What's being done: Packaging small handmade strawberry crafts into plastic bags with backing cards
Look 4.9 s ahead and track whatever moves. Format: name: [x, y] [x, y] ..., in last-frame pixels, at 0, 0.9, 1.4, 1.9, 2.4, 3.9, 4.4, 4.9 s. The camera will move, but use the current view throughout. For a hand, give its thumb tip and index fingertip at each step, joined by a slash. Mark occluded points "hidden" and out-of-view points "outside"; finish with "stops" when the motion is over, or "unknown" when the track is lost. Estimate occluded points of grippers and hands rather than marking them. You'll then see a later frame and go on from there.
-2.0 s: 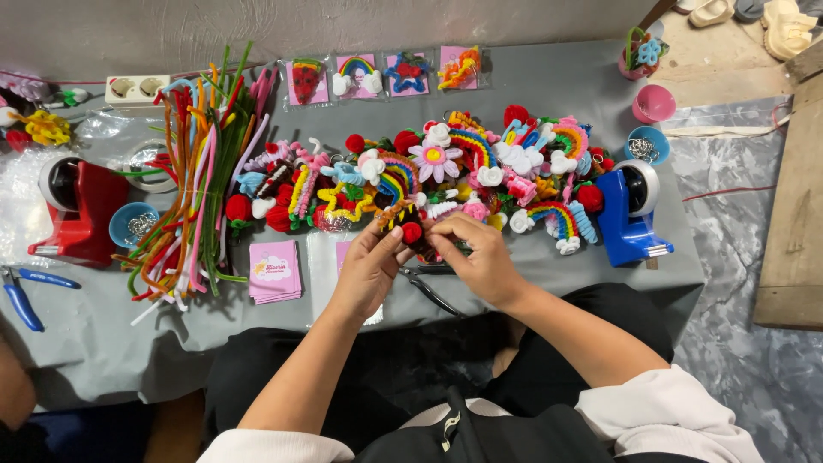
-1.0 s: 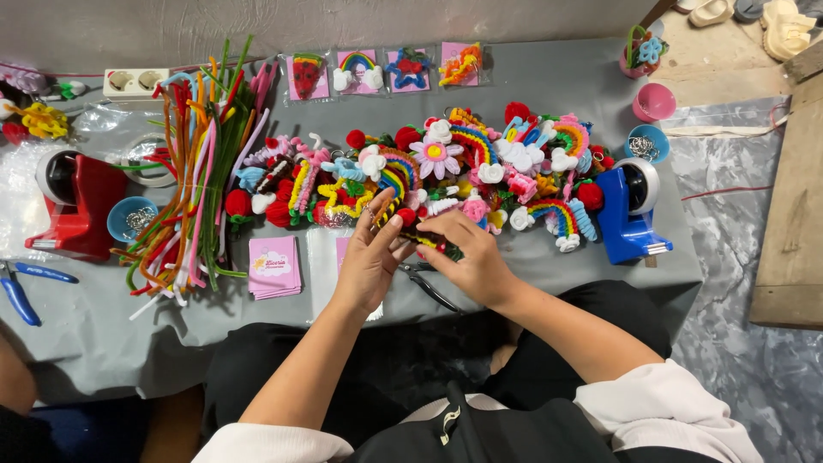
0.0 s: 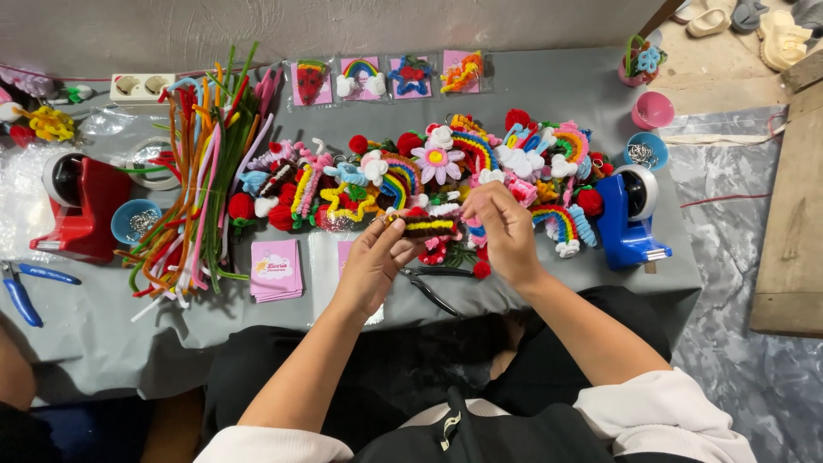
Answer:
brown and yellow pipe-cleaner cake craft with red berry: [426, 226] [424, 230] [424, 234] [423, 232] [426, 239] [422, 242] [427, 254] [396, 258]
left hand: [401, 221]/[410, 210] [420, 235]/[424, 223] [424, 240]/[426, 232] [411, 230]/[415, 228] [433, 250]/[432, 233] [438, 258]/[430, 230] [441, 271]/[438, 241] [407, 270]/[401, 233]
right hand: [472, 199]/[462, 216] [431, 227]/[430, 225] [434, 222]/[434, 224] [435, 242]/[444, 243] [431, 226]/[435, 231] [443, 236]/[441, 221] [438, 256]/[439, 256] [419, 277]/[422, 257]

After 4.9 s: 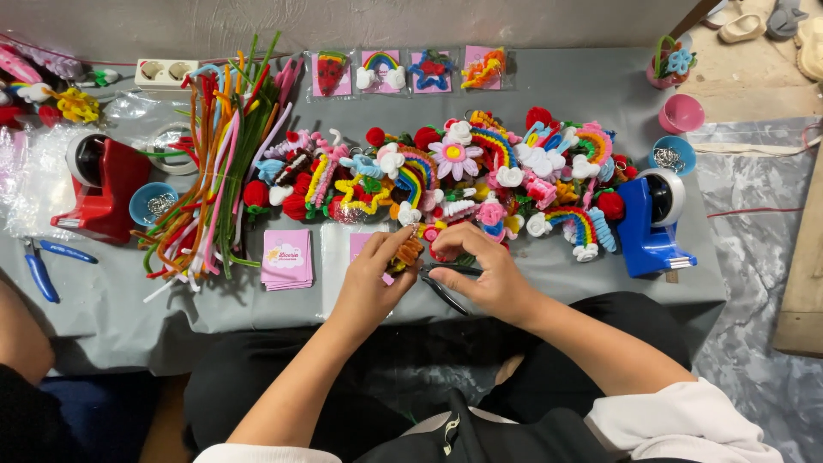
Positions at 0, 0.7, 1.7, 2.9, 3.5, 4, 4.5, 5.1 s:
brown and yellow pipe-cleaner cake craft with red berry: [408, 252] [400, 275] [404, 274] [405, 263] [407, 256] [372, 246] [377, 241] [389, 241]
black pliers: [446, 286] [446, 286] [446, 286] [446, 286] [446, 286] [446, 286] [459, 252] [444, 287]
left hand: [418, 265]/[413, 226] [418, 294]/[404, 251] [408, 282]/[399, 245] [405, 274]/[403, 253] [398, 271]/[395, 252] [370, 261]/[363, 240] [379, 257]/[368, 233] [388, 259]/[382, 235]
right hand: [430, 272]/[434, 251] [417, 282]/[413, 238] [427, 256]/[415, 235] [419, 263]/[413, 255] [425, 258]/[424, 248] [461, 317]/[452, 266] [461, 265]/[460, 268] [470, 301]/[432, 310]

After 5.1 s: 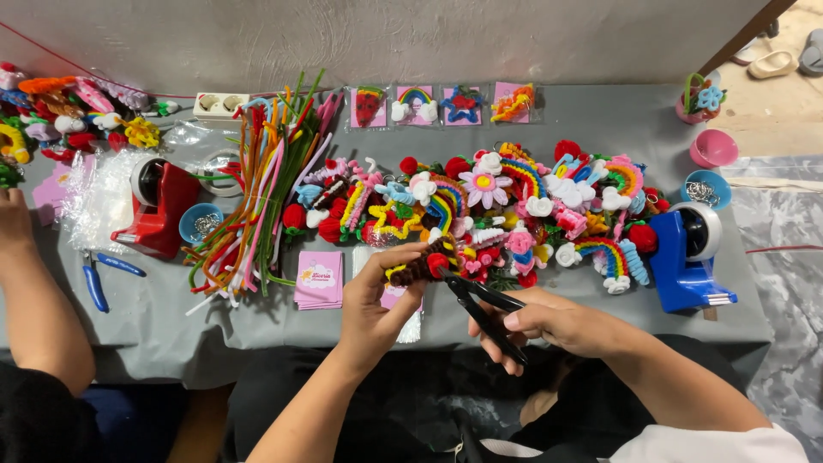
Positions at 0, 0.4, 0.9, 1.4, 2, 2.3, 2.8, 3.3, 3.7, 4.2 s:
brown and yellow pipe-cleaner cake craft with red berry: [426, 264] [427, 263] [423, 266] [422, 265] [398, 242] [404, 245] [447, 263] [451, 266] [471, 244] [493, 230]
black pliers: [486, 309] [475, 307] [472, 304] [469, 299] [470, 290] [489, 317] stops
left hand: [425, 281]/[419, 257] [424, 281]/[418, 257] [422, 280]/[420, 258] [425, 278]/[416, 263] [395, 258]/[388, 236] [404, 263]/[395, 240] [443, 277]/[437, 255] [422, 259]/[435, 258] [373, 231]/[387, 232] [380, 254]/[371, 251]
right hand: [506, 325]/[466, 333] [504, 325]/[467, 331] [500, 321]/[481, 335] [485, 320]/[487, 293] [476, 309]/[484, 282] [465, 321]/[477, 286] [491, 249]/[467, 220] [465, 270]/[462, 242] [483, 251]/[487, 219] [506, 231]/[510, 217]

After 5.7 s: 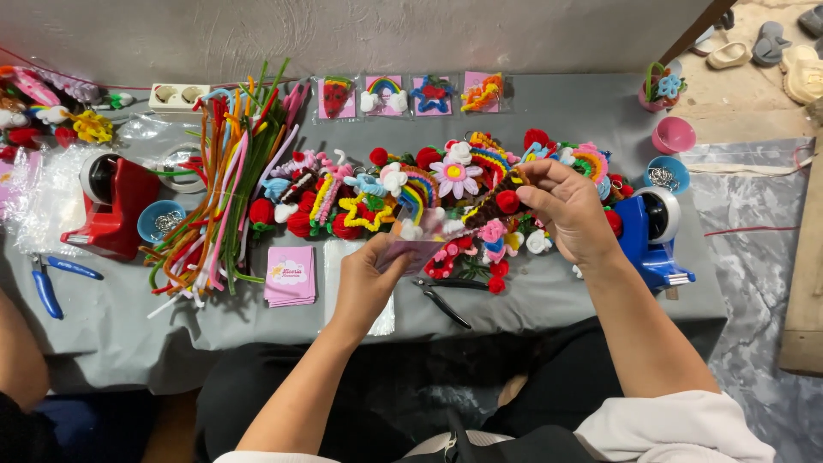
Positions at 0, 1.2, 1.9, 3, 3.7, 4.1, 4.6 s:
brown and yellow pipe-cleaner cake craft with red berry: [499, 203] [458, 241] [458, 232] [440, 244] [427, 259] [438, 256] [434, 254]
clear plastic bag with pink backing card: [411, 252] [431, 292] [432, 285] [414, 258] [424, 259] [434, 256] [430, 257]
left hand: [420, 255]/[415, 251] [437, 287]/[429, 287] [408, 246]/[427, 249] [379, 231]/[398, 238] [408, 240]/[414, 239] [415, 241]/[422, 243] [412, 232]/[422, 236]
right hand: [522, 192]/[521, 171] [465, 234]/[468, 214] [468, 218]/[474, 206] [464, 246]/[459, 229] [461, 240]/[453, 231] [461, 243]/[459, 239] [458, 248]/[451, 221]

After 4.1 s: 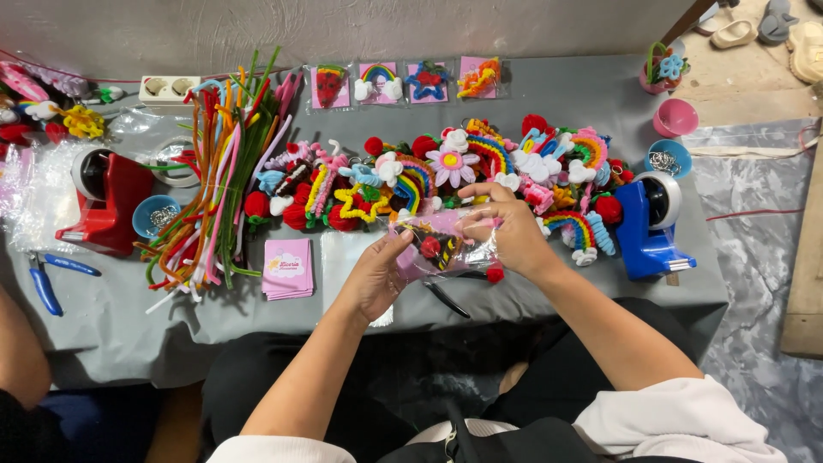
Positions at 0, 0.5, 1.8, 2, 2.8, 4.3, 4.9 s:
left hand: [412, 232]/[419, 234] [409, 223]/[420, 227] [424, 234]/[418, 220] [406, 226]/[412, 224] [401, 220]/[404, 217] [383, 212]/[406, 209] [393, 217]/[416, 219]
right hand: [459, 233]/[457, 228] [456, 238]/[448, 211] [464, 212]/[459, 208] [472, 204]/[465, 202] [471, 201]/[463, 198] [451, 244]/[426, 202] [457, 226]/[455, 178]

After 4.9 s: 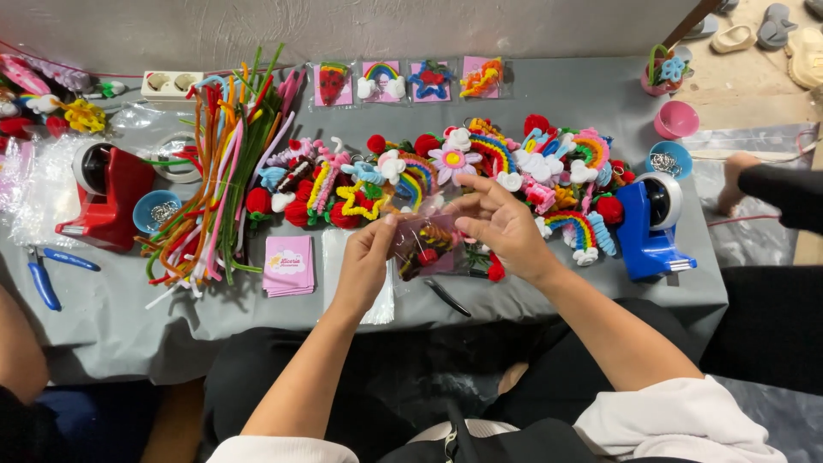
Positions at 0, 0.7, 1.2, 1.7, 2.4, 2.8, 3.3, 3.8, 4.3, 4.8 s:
brown and yellow pipe-cleaner cake craft with red berry: [426, 250] [426, 262] [433, 256] [437, 249] [440, 249] [441, 242] [425, 243] stops
clear plastic bag with pink backing card: [426, 243] [424, 254] [433, 250] [437, 240] [440, 242] [443, 239] [427, 241] [428, 240] [432, 235] [434, 235]
left hand: [394, 215]/[418, 217] [394, 215]/[402, 217] [408, 216]/[409, 216] [405, 218]/[402, 223] [405, 244]/[412, 230] [411, 222]/[416, 219] [388, 217]/[397, 218] [424, 233]/[405, 203] [440, 262]/[417, 202] [439, 275]/[430, 227]
right hand: [458, 224]/[457, 177] [459, 214]/[457, 214] [466, 209]/[463, 206] [466, 210]/[471, 204] [470, 235]/[457, 221] [467, 216]/[464, 212] [444, 260]/[441, 212] [439, 285]/[441, 202] [448, 277]/[455, 195] [446, 277]/[445, 209]

